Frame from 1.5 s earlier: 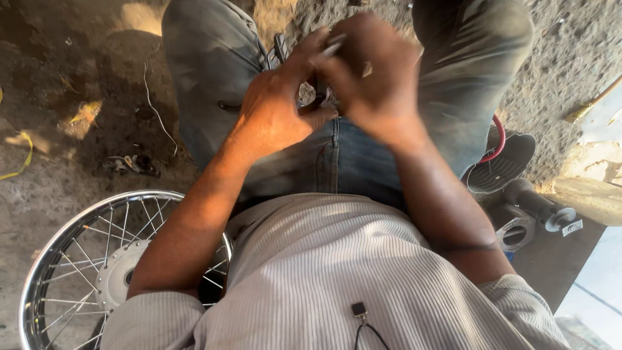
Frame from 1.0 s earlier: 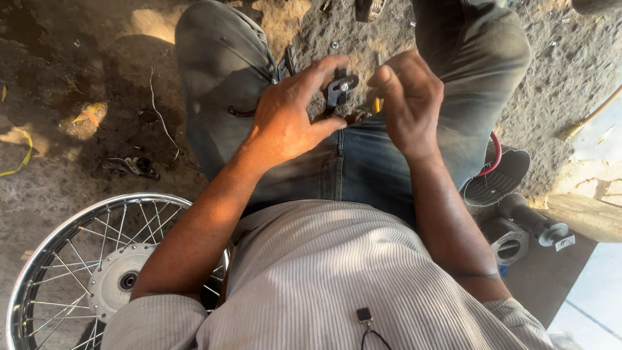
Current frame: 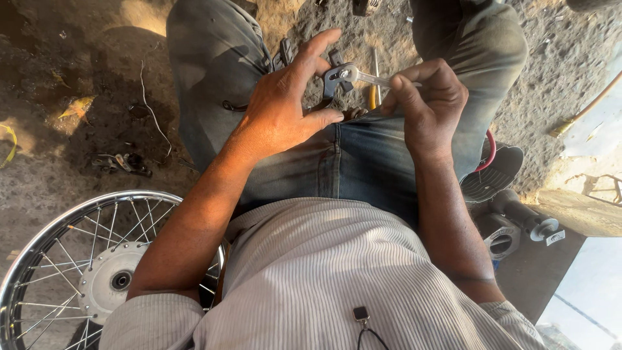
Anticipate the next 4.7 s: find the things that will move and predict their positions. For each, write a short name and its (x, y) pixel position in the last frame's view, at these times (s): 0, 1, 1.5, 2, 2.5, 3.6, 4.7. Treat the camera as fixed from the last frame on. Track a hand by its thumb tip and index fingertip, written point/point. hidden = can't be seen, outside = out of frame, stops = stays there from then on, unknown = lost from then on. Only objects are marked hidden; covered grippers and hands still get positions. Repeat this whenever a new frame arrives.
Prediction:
black and silver bicycle brake caliper: (332, 82) (334, 86) (333, 85) (335, 88) (336, 92) (333, 95) (319, 64)
small silver wrench: (374, 79) (357, 103) (368, 78) (353, 116) (375, 89) (363, 96) hidden
left hand: (342, 121)/(331, 32) (335, 103)/(327, 75) (330, 91)/(329, 76) (329, 94)/(329, 77) (333, 97)/(331, 67) (332, 99)/(344, 57) (339, 71)/(329, 62)
right hand: (391, 81)/(398, 87) (360, 107)/(357, 115) (383, 78)/(388, 76) (352, 113)/(353, 126) (375, 88)/(379, 90) (363, 98)/(375, 105) (335, 80)/(328, 101)

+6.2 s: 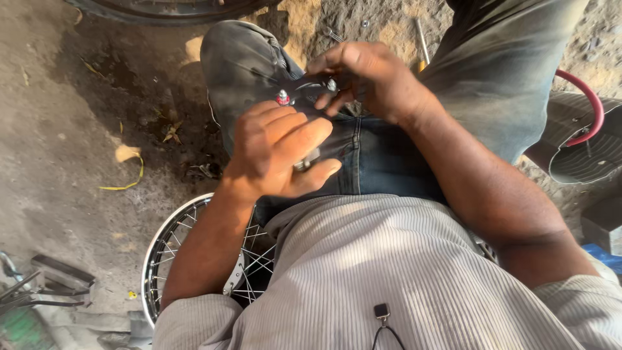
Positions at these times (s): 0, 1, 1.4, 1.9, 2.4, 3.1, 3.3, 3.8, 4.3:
black and silver bicycle brake caliper: (306, 97) (340, 49) (324, 40) (274, 46) (301, 36) (313, 50) (312, 51) (310, 46) (316, 55)
small metal washer: hidden hidden hidden (363, 22) hidden hidden hidden (323, 1) (324, 28)
left hand: (332, 164)/(316, 129) (303, 49)/(291, 24) (370, 96)/outside (310, 74)/(286, 26) (330, 78)/(300, 2) (344, 91)/outside (347, 100)/outside (348, 93)/outside (346, 96)/outside
right hand: (352, 43)/(313, 52) (373, 46)/(353, 59) (397, 77)/(346, 67) (402, 10)/(395, 9) (354, 8)/(360, 5) (324, 19)/(323, 17) outside (336, 5)/(333, 5) (327, 25)/(329, 19)

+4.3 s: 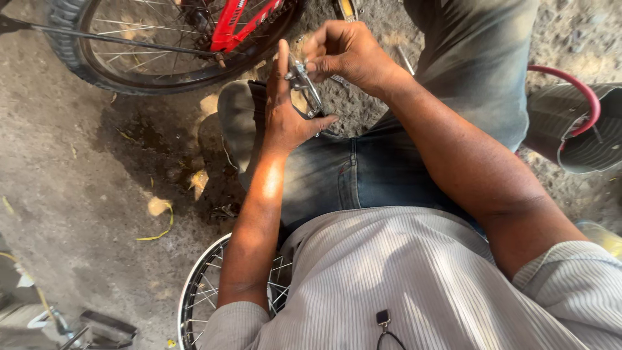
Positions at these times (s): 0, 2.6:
right hand: (310, 63)/(311, 58) outside

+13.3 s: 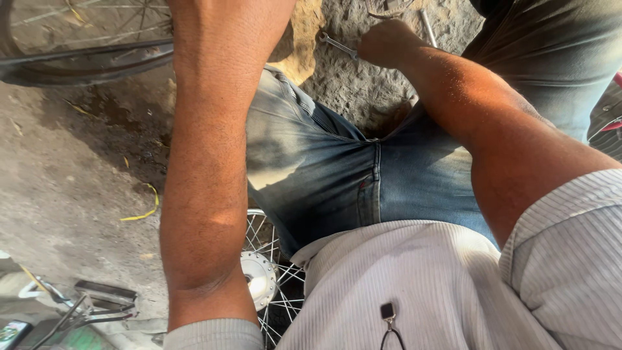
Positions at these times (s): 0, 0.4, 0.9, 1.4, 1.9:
right hand: (378, 54)/(382, 53) (374, 69)/(381, 69) (336, 63)/(339, 73) outside outside

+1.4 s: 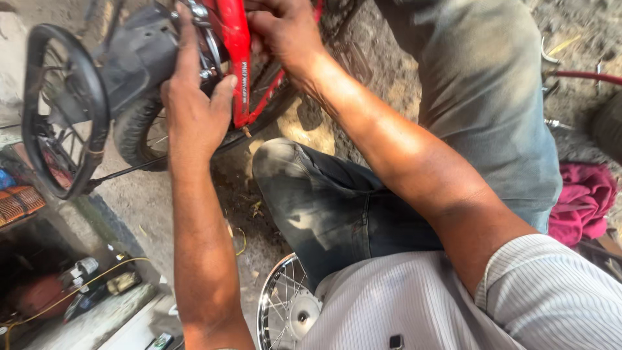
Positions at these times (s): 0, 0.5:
right hand: (250, 16)/(234, 9) (244, 5)/(243, 18)

